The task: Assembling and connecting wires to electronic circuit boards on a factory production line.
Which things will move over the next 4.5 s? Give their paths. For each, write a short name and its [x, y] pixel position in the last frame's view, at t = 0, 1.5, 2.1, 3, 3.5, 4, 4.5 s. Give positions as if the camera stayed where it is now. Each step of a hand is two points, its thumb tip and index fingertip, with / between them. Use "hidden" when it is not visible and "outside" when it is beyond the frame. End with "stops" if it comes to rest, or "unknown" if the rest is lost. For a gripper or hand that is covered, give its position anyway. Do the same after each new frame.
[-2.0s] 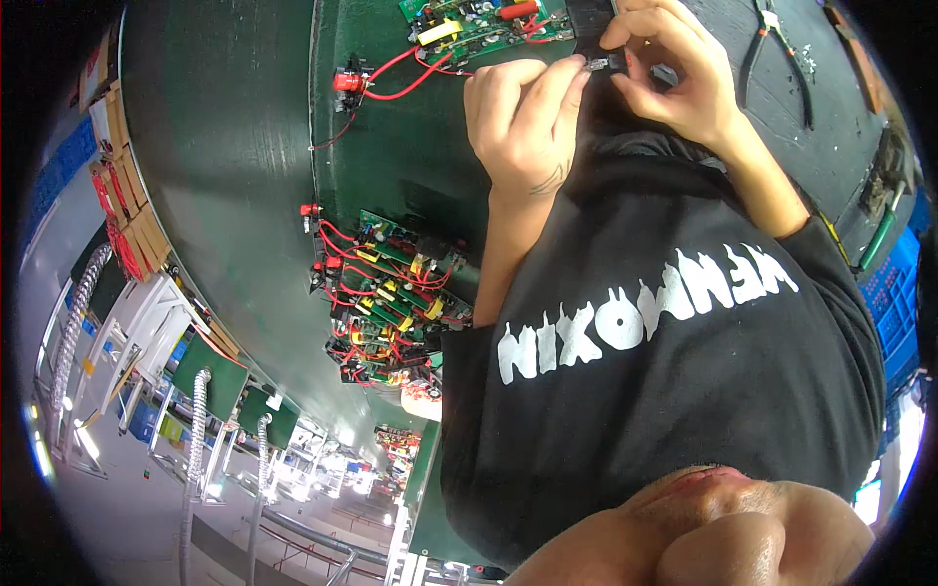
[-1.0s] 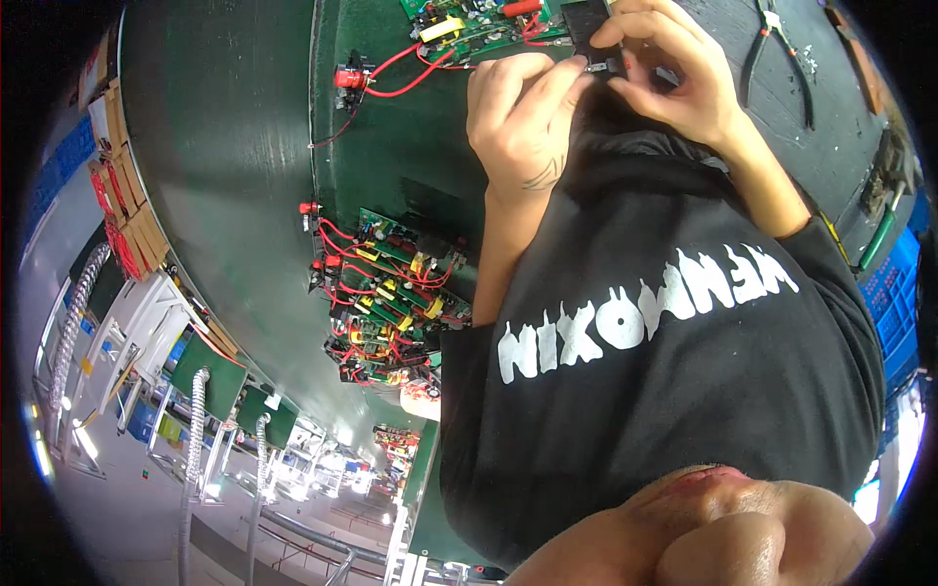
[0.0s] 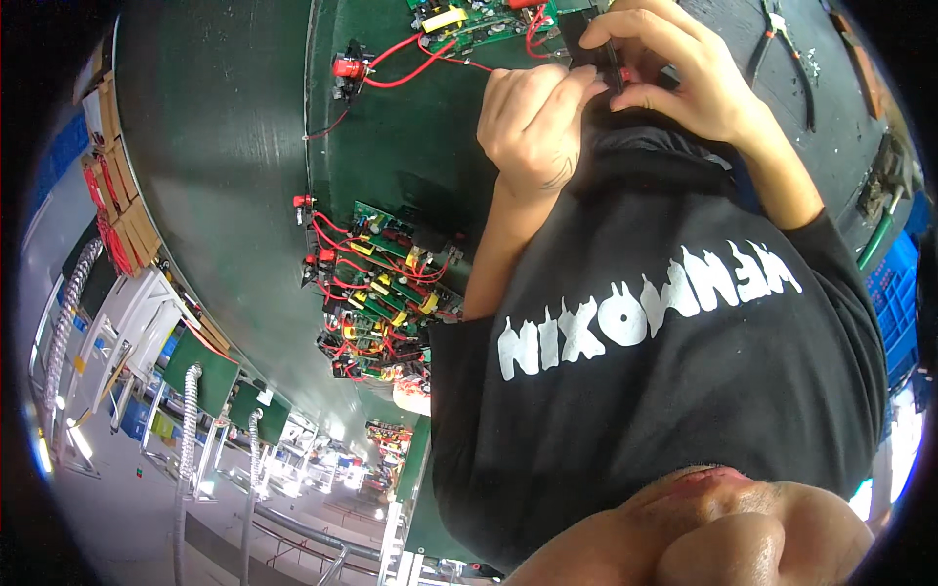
green circuit board with red wires and black end panels: [481, 16] outside hidden hidden hidden hidden hidden
left hand: [603, 85]/[591, 69] [506, 37]/outside unknown
right hand: [617, 107]/[593, 33] [642, 45]/outside unknown

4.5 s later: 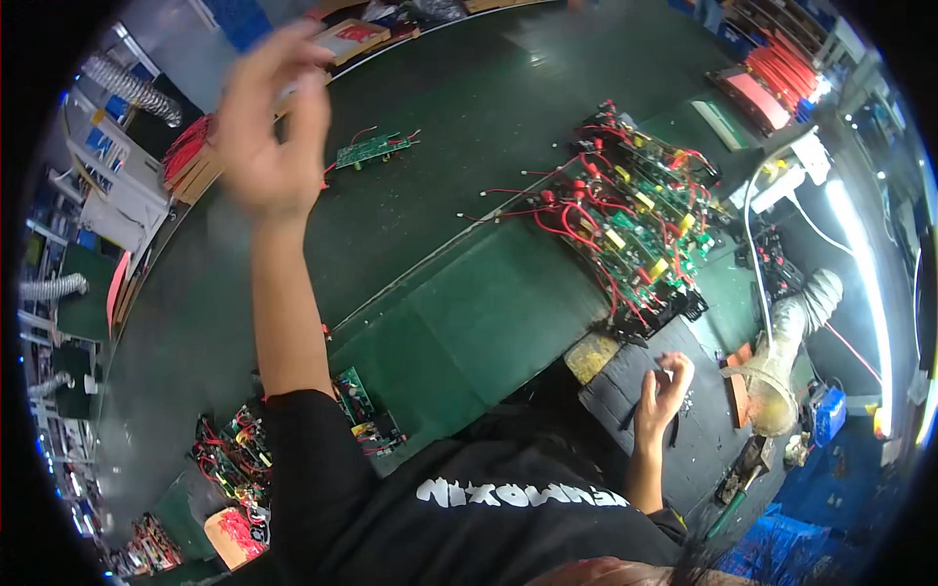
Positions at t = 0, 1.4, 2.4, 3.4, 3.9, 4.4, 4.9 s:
green circuit board with red wires: [361, 410] [470, 317] [500, 340] stops
black plastic socket panel: hidden hidden hidden [728, 265] [728, 304] [599, 407] [596, 394]
left hand: [291, 94]/[292, 44] [441, 327]/[463, 282] [491, 375]/[496, 358] [524, 376]/[535, 353] [530, 372]/[528, 362] [541, 388]/[553, 377] [543, 388]/[550, 381]
right hand: [648, 372]/[659, 359] [512, 347]/[505, 308] [683, 338]/[682, 324] [711, 258]/[731, 262] [708, 303]/[741, 291] [595, 417]/[602, 375] [590, 407]/[605, 366]

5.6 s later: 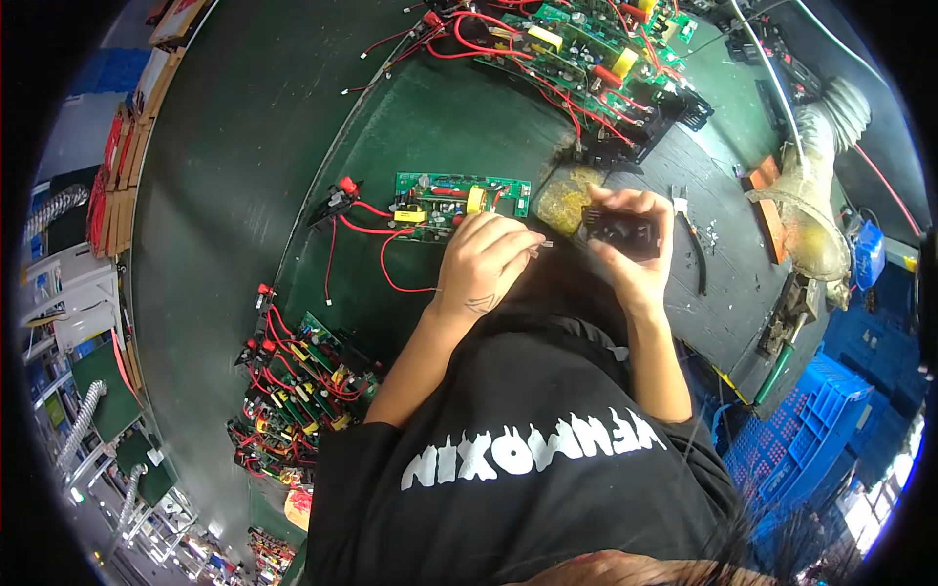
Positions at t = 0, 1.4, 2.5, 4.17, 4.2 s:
black plastic socket panel: [621, 231] [575, 217] [569, 224] [571, 207] [572, 207]
left hand: [528, 251]/[536, 239] [537, 231]/[538, 218] [533, 231]/[530, 221] stops
right hand: [591, 243]/[625, 202] [577, 245]/[588, 237] [563, 254]/[571, 251] [567, 235]/[580, 223] [567, 235]/[580, 223]

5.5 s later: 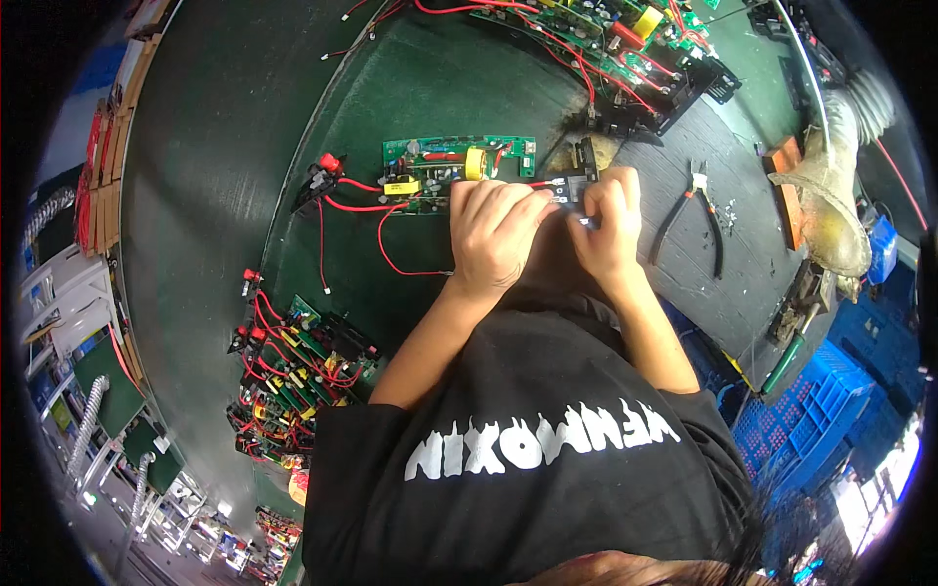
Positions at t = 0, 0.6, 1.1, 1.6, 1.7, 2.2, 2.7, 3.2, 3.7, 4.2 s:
green circuit board with red wires: [457, 170] [456, 173] [455, 177] [455, 177] [455, 177] [454, 177] [455, 177] [456, 173] [452, 177] [445, 187]
left hand: [551, 208]/[547, 195] [551, 212]/[548, 200] [547, 318]/[562, 293] [413, 283]/[413, 271] [418, 280]/[417, 270] [476, 262]/[480, 253] [501, 219]/[505, 202] [512, 223]/[508, 214] [319, 255]/[313, 244] [392, 192]/[396, 172]
right hand: [573, 213]/[590, 206] [571, 214]/[580, 211] [573, 205]/[580, 198] [586, 223]/[590, 197] [587, 224]/[590, 198] [591, 215]/[591, 185] [584, 214]/[578, 158] stops

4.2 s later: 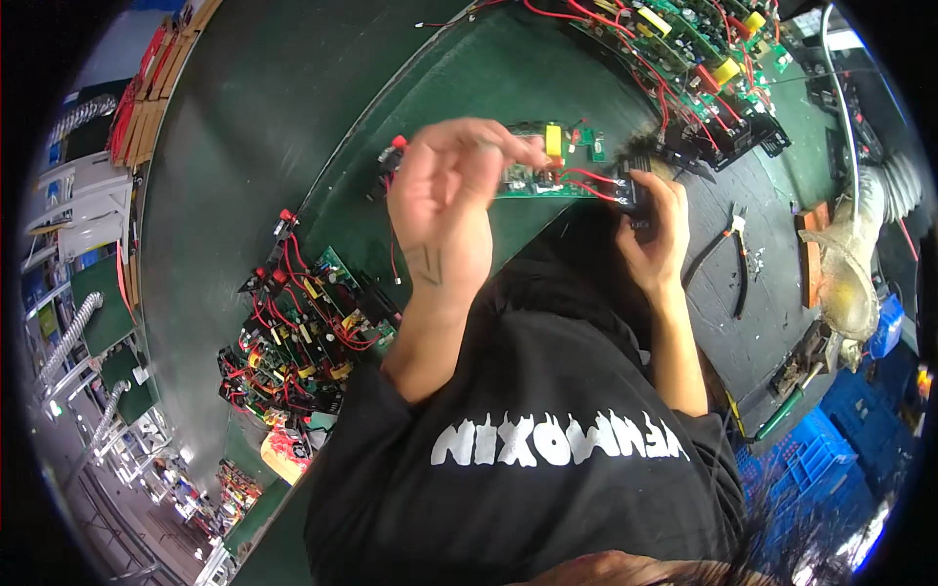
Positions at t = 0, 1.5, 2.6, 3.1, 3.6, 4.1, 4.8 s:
green circuit board with red wires: [531, 161] [528, 159] [524, 162] [529, 164] [524, 161] [517, 165] [518, 176]
black plastic socket panel: [635, 196] [624, 196] [617, 194] stops
left hand: [490, 148]/[496, 132] [603, 229]/[605, 216] [609, 231]/[607, 221] [473, 200]/[474, 178] [436, 150]/[426, 151] [432, 152]/[413, 168] [416, 195]/[427, 203]
right hand: [631, 220]/[638, 172] [618, 230]/[627, 171] [612, 228]/[618, 170] stops

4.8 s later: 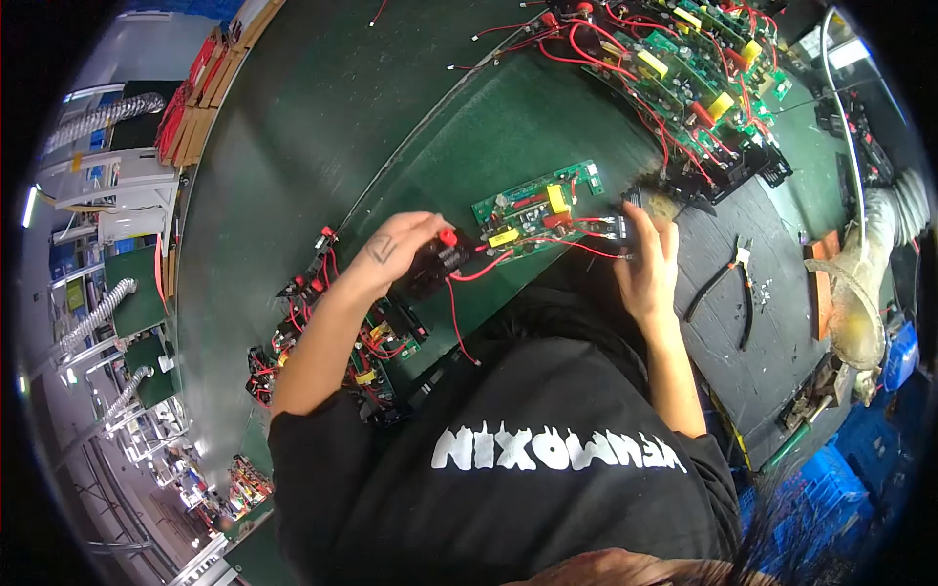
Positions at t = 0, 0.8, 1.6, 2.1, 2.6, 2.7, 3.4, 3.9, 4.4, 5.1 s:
green circuit board with red wires: [536, 212] [533, 205] [548, 194] stops
black plastic socket panel: [627, 229] [624, 230] [622, 226] [618, 233] [615, 230] [614, 230] [613, 231] stops
left hand: [444, 226]/[454, 233] [430, 192]/[417, 190] [574, 289]/[585, 271] [594, 267]/[596, 254] [597, 263]/[596, 256] [597, 264]/[595, 255] [600, 260]/[601, 251] [600, 259]/[601, 250] [601, 258]/[601, 248] [601, 265]/[608, 254]
right hand: [627, 257]/[630, 205] [623, 259]/[627, 207] [618, 258]/[629, 207] [611, 262]/[624, 208] [606, 261]/[624, 207] [606, 261]/[624, 207] [609, 259]/[622, 207] [600, 264]/[616, 209] stops

